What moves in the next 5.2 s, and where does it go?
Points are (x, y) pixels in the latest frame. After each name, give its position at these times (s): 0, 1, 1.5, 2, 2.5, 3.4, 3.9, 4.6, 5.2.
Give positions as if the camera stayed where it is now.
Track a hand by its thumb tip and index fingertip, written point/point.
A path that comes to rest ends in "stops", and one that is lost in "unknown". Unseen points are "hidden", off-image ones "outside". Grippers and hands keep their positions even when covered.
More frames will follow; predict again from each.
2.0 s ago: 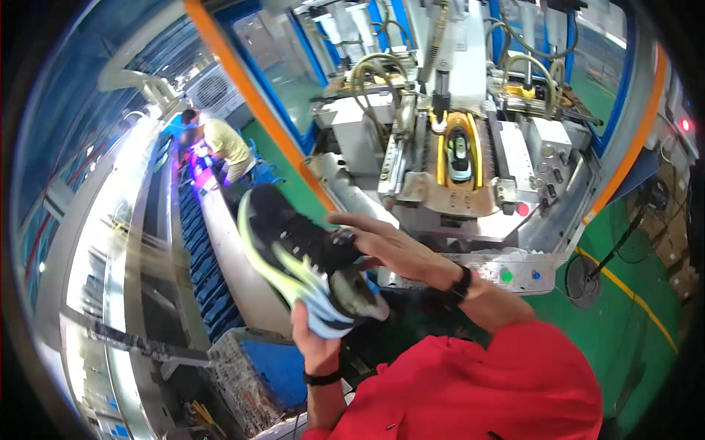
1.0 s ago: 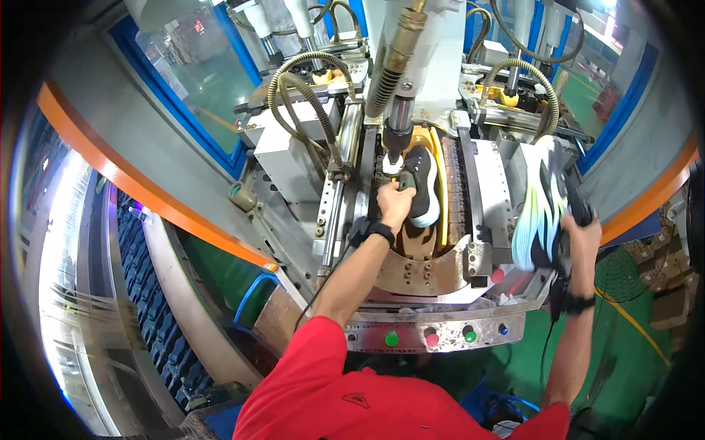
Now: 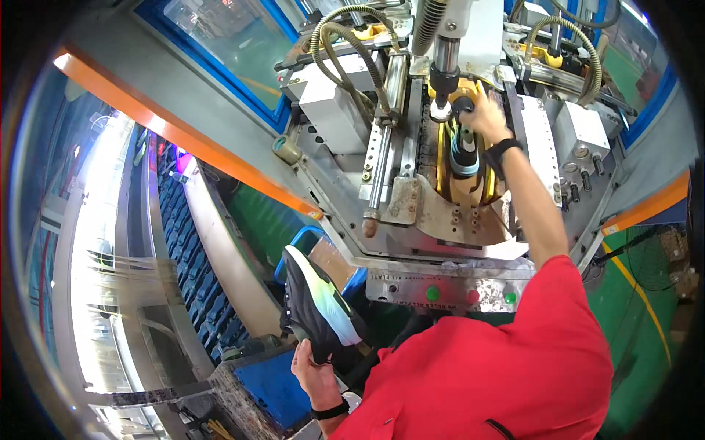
black sneaker with lime and blue sole: (319, 306) (349, 333) (356, 345) (377, 356) (351, 419) outside outside hidden hidden
black sneaker with lime and blue sole: hidden hidden hidden hidden hidden (137, 399) (145, 416) (235, 413) (569, 223)
left hand: (303, 341)/(308, 338) (333, 369)/(337, 363) (340, 380)/(343, 375) (364, 389)/(363, 380) (364, 427)/(363, 422) outside outside (240, 424)/(238, 388) (468, 175)/(464, 176)
right hand: (462, 116)/(479, 100) (434, 243)/(433, 241) (406, 285)/(407, 278) (404, 289)/(405, 280) (410, 268)/(407, 261) (136, 389)/(121, 388) (147, 407)/(131, 409) (268, 431)/(226, 398) (580, 249)/(591, 220)

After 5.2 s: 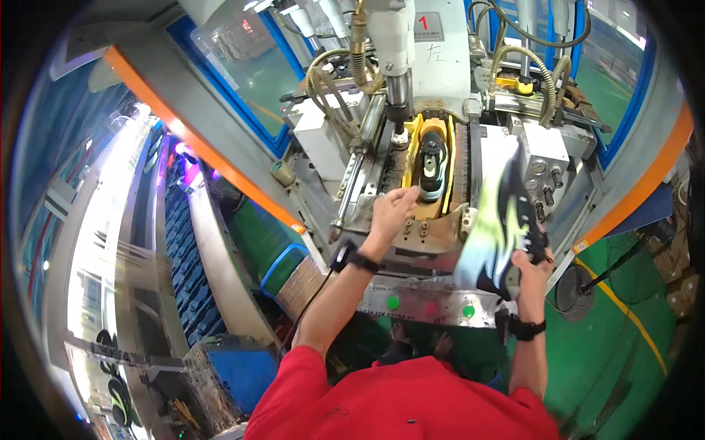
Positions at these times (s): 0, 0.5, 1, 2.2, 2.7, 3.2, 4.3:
black sneaker with lime and blue sole: (503, 225) (549, 177) (435, 165) (429, 164) (429, 164) (429, 164) hidden
black sneaker with lime and blue sole: (431, 163) (432, 166) (344, 234) (306, 307) (312, 320) (320, 332) outside
left hand: (413, 191)/(415, 194) (423, 167)/(422, 170) (317, 267)/(324, 256) (288, 339)/(291, 337) (289, 354)/(295, 357) (299, 362)/(304, 364) outside
right hand: (517, 249)/(532, 224) (569, 188)/(578, 174) (438, 145)/(450, 141) (392, 46)/(401, 34) (372, 297)/(373, 296) (371, 300)/(372, 291) (179, 320)/(170, 318)

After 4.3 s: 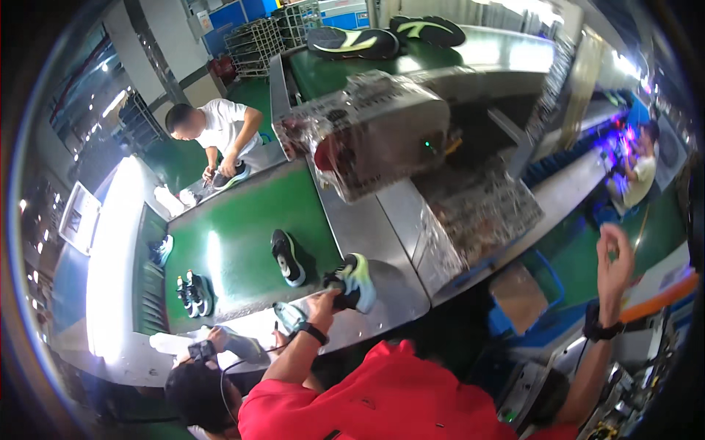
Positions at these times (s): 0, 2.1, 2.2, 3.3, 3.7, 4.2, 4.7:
black sneaker with lime and blue sole: (352, 43) (607, 305) (607, 328) hidden outside outside outside
black sneaker with lime and blue sole: hidden hidden hidden outside hidden (615, 381) (589, 410)
left hand: (338, 288)/(336, 292) (581, 326)/(590, 304) (588, 341)/(596, 325) outside/(577, 438) (583, 415)/(578, 415) (576, 342)/(573, 340) (556, 363)/(551, 363)
right hand: (603, 241)/(607, 227) (604, 366)/(640, 357) (600, 387)/(626, 372) unknown

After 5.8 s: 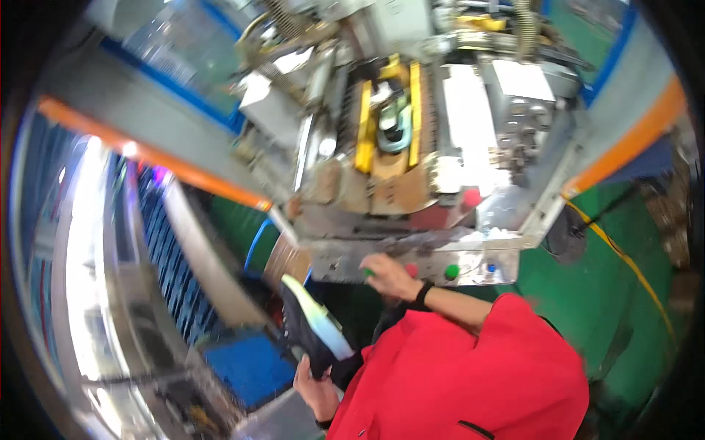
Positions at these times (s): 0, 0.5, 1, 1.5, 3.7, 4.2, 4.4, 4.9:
black sneaker with lime and blue sole: (313, 328) (352, 295) (356, 295) (347, 293) outside stops
black sneaker with lime and blue sole: hidden hidden hidden hidden outside outside (202, 433) (336, 277)
left hand: (302, 357)/(308, 352) (319, 317)/(324, 307) (323, 317)/(327, 308) (322, 318)/(322, 306) outside outside/(231, 438) (206, 438)/(211, 423) (322, 320)/(308, 272)

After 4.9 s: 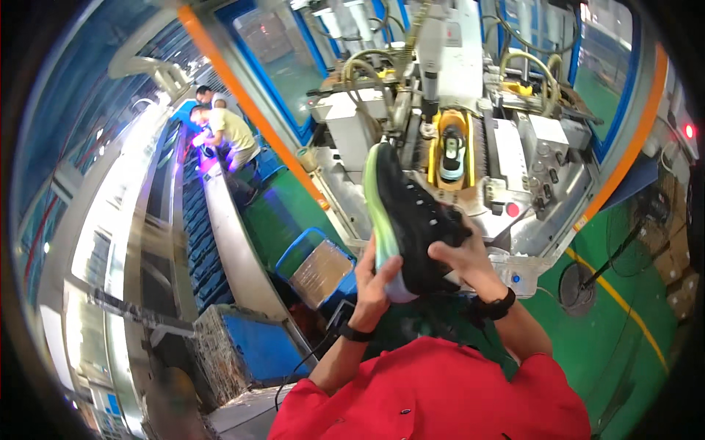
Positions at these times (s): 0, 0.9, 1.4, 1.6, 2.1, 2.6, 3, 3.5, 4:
black sneaker with lime and blue sole: (413, 225) (533, 155) (454, 163) (450, 172) (448, 149) (448, 149) (448, 149) hidden hidden
black sneaker with lime and blue sole: (452, 151) (447, 147) (370, 177) (330, 196) (334, 247) (346, 271) (332, 318) (323, 421) outside
left hand: (397, 258)/(386, 226) (438, 159)/(437, 161) (346, 224)/(353, 221) (310, 243)/(314, 239) (307, 282)/(310, 281) (325, 310)/(328, 309) (335, 349)/(335, 345) (333, 432)/(336, 431) outside
right hand: (428, 248)/(438, 205) (546, 158)/(553, 145) (451, 141)/(461, 135) (448, 148)/(458, 140) (398, 261)/(396, 253) (398, 276)/(396, 268) (404, 268)/(398, 261) (290, 261)/(285, 256) (218, 281)/(228, 273)

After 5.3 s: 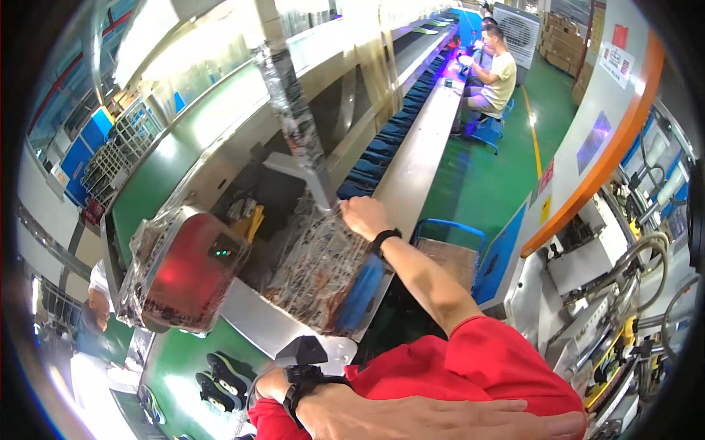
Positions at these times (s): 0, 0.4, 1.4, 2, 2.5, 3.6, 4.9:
left hand: outside/(549, 417) outside/(539, 403) outside outside outside outside/(509, 411) (522, 439)/(526, 407)
right hand: (345, 203)/(355, 214) (338, 207)/(349, 214) (334, 202)/(344, 200) (377, 230)/(386, 227) (336, 194)/(349, 193) unknown

